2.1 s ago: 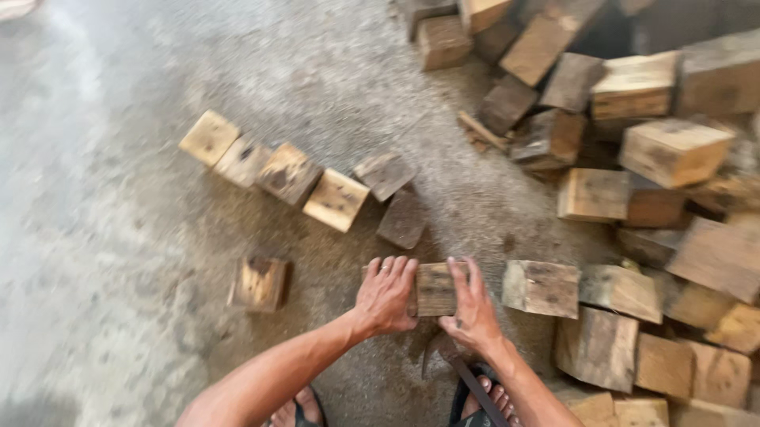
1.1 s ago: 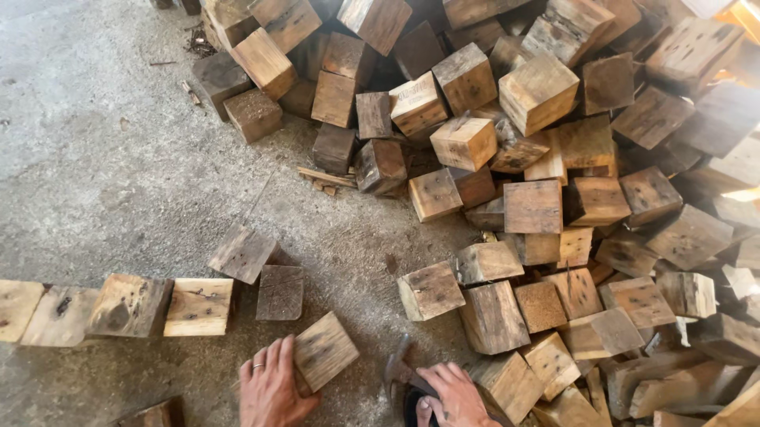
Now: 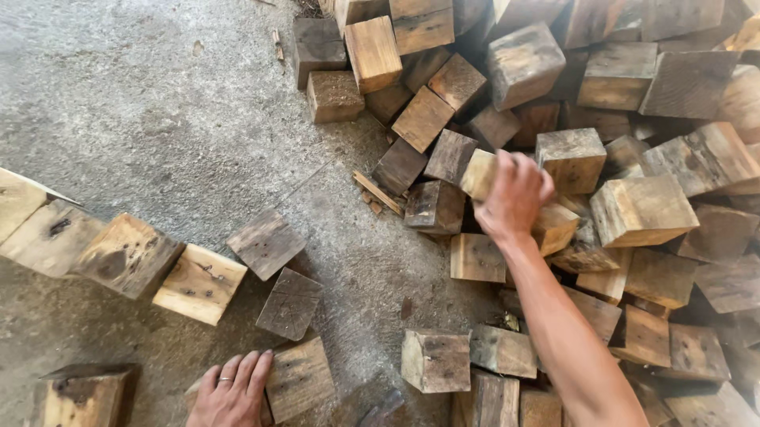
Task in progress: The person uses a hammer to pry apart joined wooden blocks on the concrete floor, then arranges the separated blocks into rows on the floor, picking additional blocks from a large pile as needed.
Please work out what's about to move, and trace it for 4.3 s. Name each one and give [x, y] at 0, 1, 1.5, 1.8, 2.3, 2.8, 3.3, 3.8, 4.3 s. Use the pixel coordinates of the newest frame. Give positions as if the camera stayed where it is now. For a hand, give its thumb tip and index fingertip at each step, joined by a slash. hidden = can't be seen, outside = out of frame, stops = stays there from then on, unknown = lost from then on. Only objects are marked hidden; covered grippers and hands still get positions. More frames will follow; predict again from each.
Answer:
reddish wooden block with black spot: [228, 400] [185, 423] [187, 417] [190, 418] [185, 424] [185, 424] [183, 422] [183, 426] [191, 419]
tan grainy wooden block: [299, 378] [260, 392] stops
pinkish wooden block with nail holes: [487, 177] [319, 342] [317, 348] stops
smooth orange wooden block: [553, 228] [553, 228] [538, 218] [514, 244] [368, 295] [369, 317] [364, 319] [371, 316] [371, 316]
left hand: [265, 395]/[264, 349] outside/[227, 361] outside/[229, 354] outside/[231, 355] outside/[228, 360] outside/[226, 362] outside/[224, 362] outside/[226, 360] outside/[231, 359]
right hand: [481, 194]/[503, 151] [327, 353]/[347, 321] [500, 238]/[536, 199] [506, 262]/[546, 240] [396, 324]/[397, 262] [402, 312]/[370, 284] [360, 311]/[356, 291] [559, 289]/[549, 305] outside

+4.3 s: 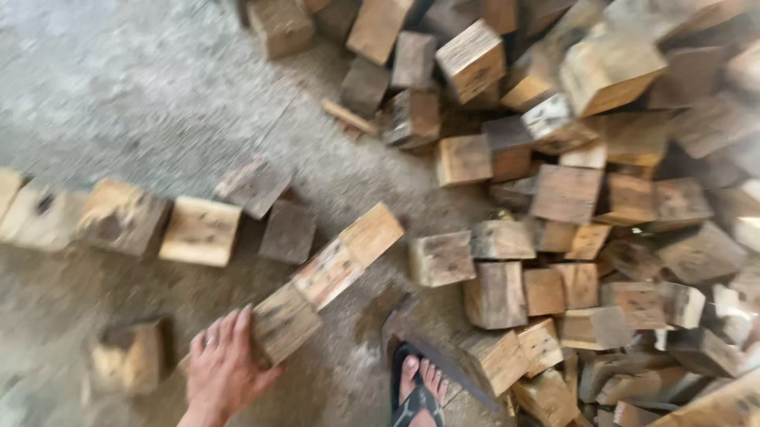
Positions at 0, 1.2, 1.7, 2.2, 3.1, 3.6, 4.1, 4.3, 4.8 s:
small yellow wooden block: [9, 190] [9, 190] [9, 190] [9, 190] [9, 190] [9, 190] outside [30, 230] [98, 242]
pale wooden block with dark knot: [44, 216] [44, 216] [44, 216] [44, 216] [44, 216] [44, 216] [77, 218] [106, 233] [166, 228]
orange-grey wooden block with round knot: [122, 217] [122, 217] [122, 217] [122, 217] [142, 279] outside outside stops
light yellow wooden block with dark streak: [199, 231] [199, 231] [199, 231] [214, 216] [201, 215] [201, 215] [201, 215] [201, 215] [213, 212]
reddish wooden block with black spot: [226, 353] [162, 124] [159, 146] stops
tan grainy wooden block: [285, 321] [228, 100] [214, 108] stops
left hand: [281, 369]/[248, 301] [225, 147]/[179, 72] [207, 273]/[184, 208] [240, 250]/[221, 209] [177, 311]/[129, 235] [15, 316]/outside [72, 179]/outside [85, 203]/outside [146, 217]/[59, 232]

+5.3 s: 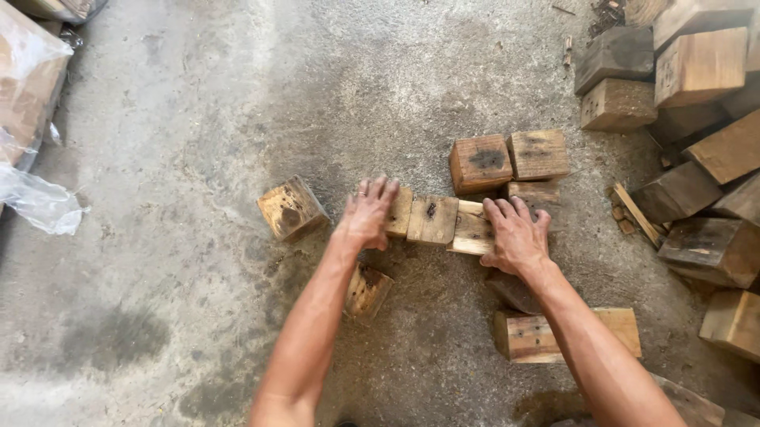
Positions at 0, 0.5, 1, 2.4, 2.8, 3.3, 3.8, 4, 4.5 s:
small yellow wooden block: [393, 211] [392, 218] [375, 205] [387, 212] [392, 215] [378, 223] [380, 219] [381, 219] [402, 210]
light yellow wooden block with dark streak: [475, 228] [473, 226] [474, 226] [474, 227] [475, 228] [472, 238] [441, 301] [440, 261] [458, 251]
left hand: [377, 238]/[392, 176] [387, 247]/[398, 182] [373, 205]/[386, 176] [378, 219]/[392, 189] [383, 250]/[394, 183] [368, 251]/[369, 187] [369, 246]/[368, 188] [370, 248]/[370, 190] [398, 240]/[386, 183]
right hand: [485, 265]/[488, 201] [483, 262]/[486, 198] [486, 261]/[485, 196] [483, 263]/[485, 197] [477, 268]/[484, 199] [491, 271]/[497, 209] [464, 331]/[452, 255] [465, 288]/[455, 235] [472, 279]/[482, 230]

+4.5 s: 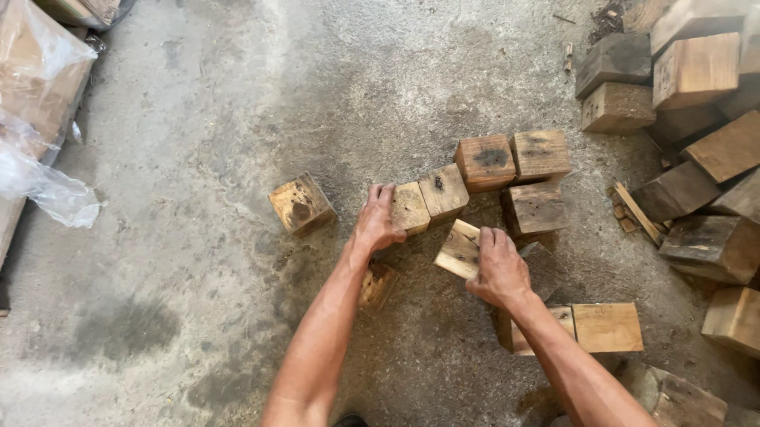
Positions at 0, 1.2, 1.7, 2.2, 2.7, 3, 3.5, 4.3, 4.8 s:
light yellow wooden block with dark streak: [462, 249] [441, 253] [440, 287] [437, 318] [437, 315] [436, 302] [453, 245] stops
grey weathered wooden block: [536, 209] [536, 209] [536, 209] [536, 209] [536, 209] [536, 209] [536, 209] [550, 204] [449, 323]
wooden block with black stain: [378, 285] [378, 285] [378, 285] [398, 326] [397, 318] [402, 318] [408, 317] [411, 324] [402, 338]
left hand: [402, 240]/[391, 183] [401, 241]/[392, 184] [376, 254]/[354, 212] [383, 352]/[405, 289] [395, 344]/[400, 277] [397, 344]/[400, 279] [403, 343]/[401, 277] [415, 353]/[401, 290] [404, 366]/[392, 303]
right hand: [475, 278]/[486, 229] [465, 278]/[453, 225] [469, 306]/[457, 265] [464, 338]/[446, 288] [470, 328]/[446, 280] [465, 319]/[447, 274] [457, 304]/[452, 282] [531, 238]/[599, 184] [435, 350]/[475, 307]

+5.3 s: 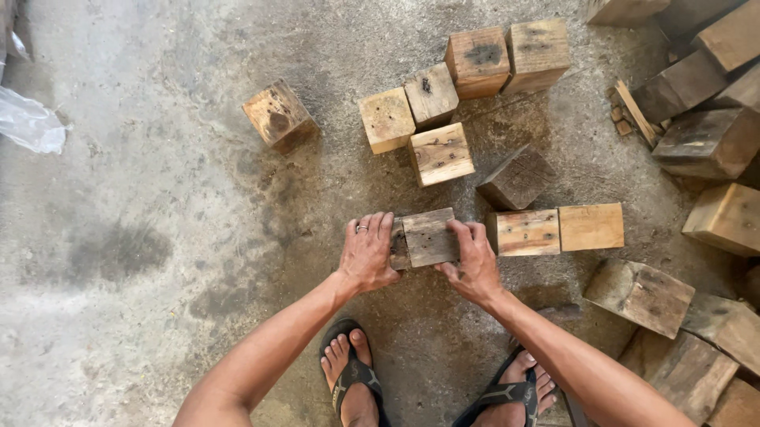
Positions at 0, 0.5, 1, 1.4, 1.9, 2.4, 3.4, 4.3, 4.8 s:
light yellow wooden block with dark streak: [441, 154] [441, 154] [441, 154] [441, 154] [449, 154] [332, 289] [343, 248] [376, 224] [330, 238]
grey weathered wooden block: [431, 237] [429, 243] [446, 296] [448, 296] [448, 294] [447, 296] [450, 274] [414, 217] [437, 254]
wooden block with black stain: [392, 243] [394, 249] [409, 297] [410, 295] [400, 295] stops
left hand: [396, 272]/[389, 212] [397, 280]/[395, 220] [405, 325]/[412, 268] [424, 333]/[410, 257] [438, 184]/[440, 127] [316, 322]/[330, 260] [334, 273]/[334, 220] [361, 241]/[372, 192] [335, 265]/[310, 216]
right hand: [440, 264]/[450, 220] [438, 276]/[433, 213] [456, 329]/[447, 271] [456, 336]/[464, 267] [460, 326]/[460, 262] [462, 332]/[458, 268] [467, 304]/[462, 238] [432, 240]/[421, 184] [467, 256]/[437, 221]

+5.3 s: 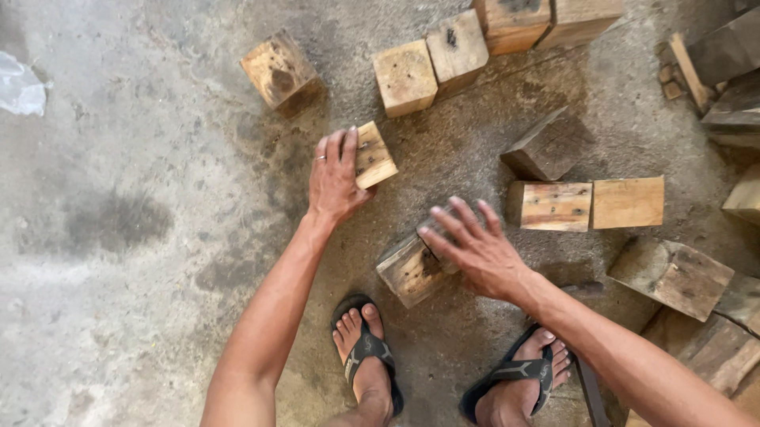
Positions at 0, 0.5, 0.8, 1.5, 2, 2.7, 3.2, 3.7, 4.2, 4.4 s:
light yellow wooden block with dark streak: [369, 155] [349, 221] [367, 219] [365, 218] [385, 243] [424, 253] stops
grey weathered wooden block: [455, 243] [484, 204] [484, 206] [475, 210] [478, 269] [511, 281] [518, 297] [517, 286] [513, 278] [509, 273]
wooden block with black stain: [411, 269] [416, 210] [409, 213] [416, 210] [432, 254] [469, 265] [471, 269] [470, 269] [467, 265] [467, 262]
left hand: [371, 187]/[352, 130] [343, 248]/[344, 190] [362, 244]/[358, 189] [393, 248]/[379, 181] [397, 280]/[406, 220] [419, 289]/[438, 225] [418, 290]/[437, 228] [418, 289]/[436, 226] [420, 286]/[436, 222] [415, 278]/[436, 216]
right hand: [476, 273]/[421, 227] [435, 240]/[411, 181] [429, 240]/[406, 182] [457, 251]/[443, 167] [462, 299]/[468, 232] [473, 308]/[493, 243] [521, 333]/[540, 266] [512, 321]/[537, 254] [475, 304]/[479, 254] [482, 303]/[476, 247]

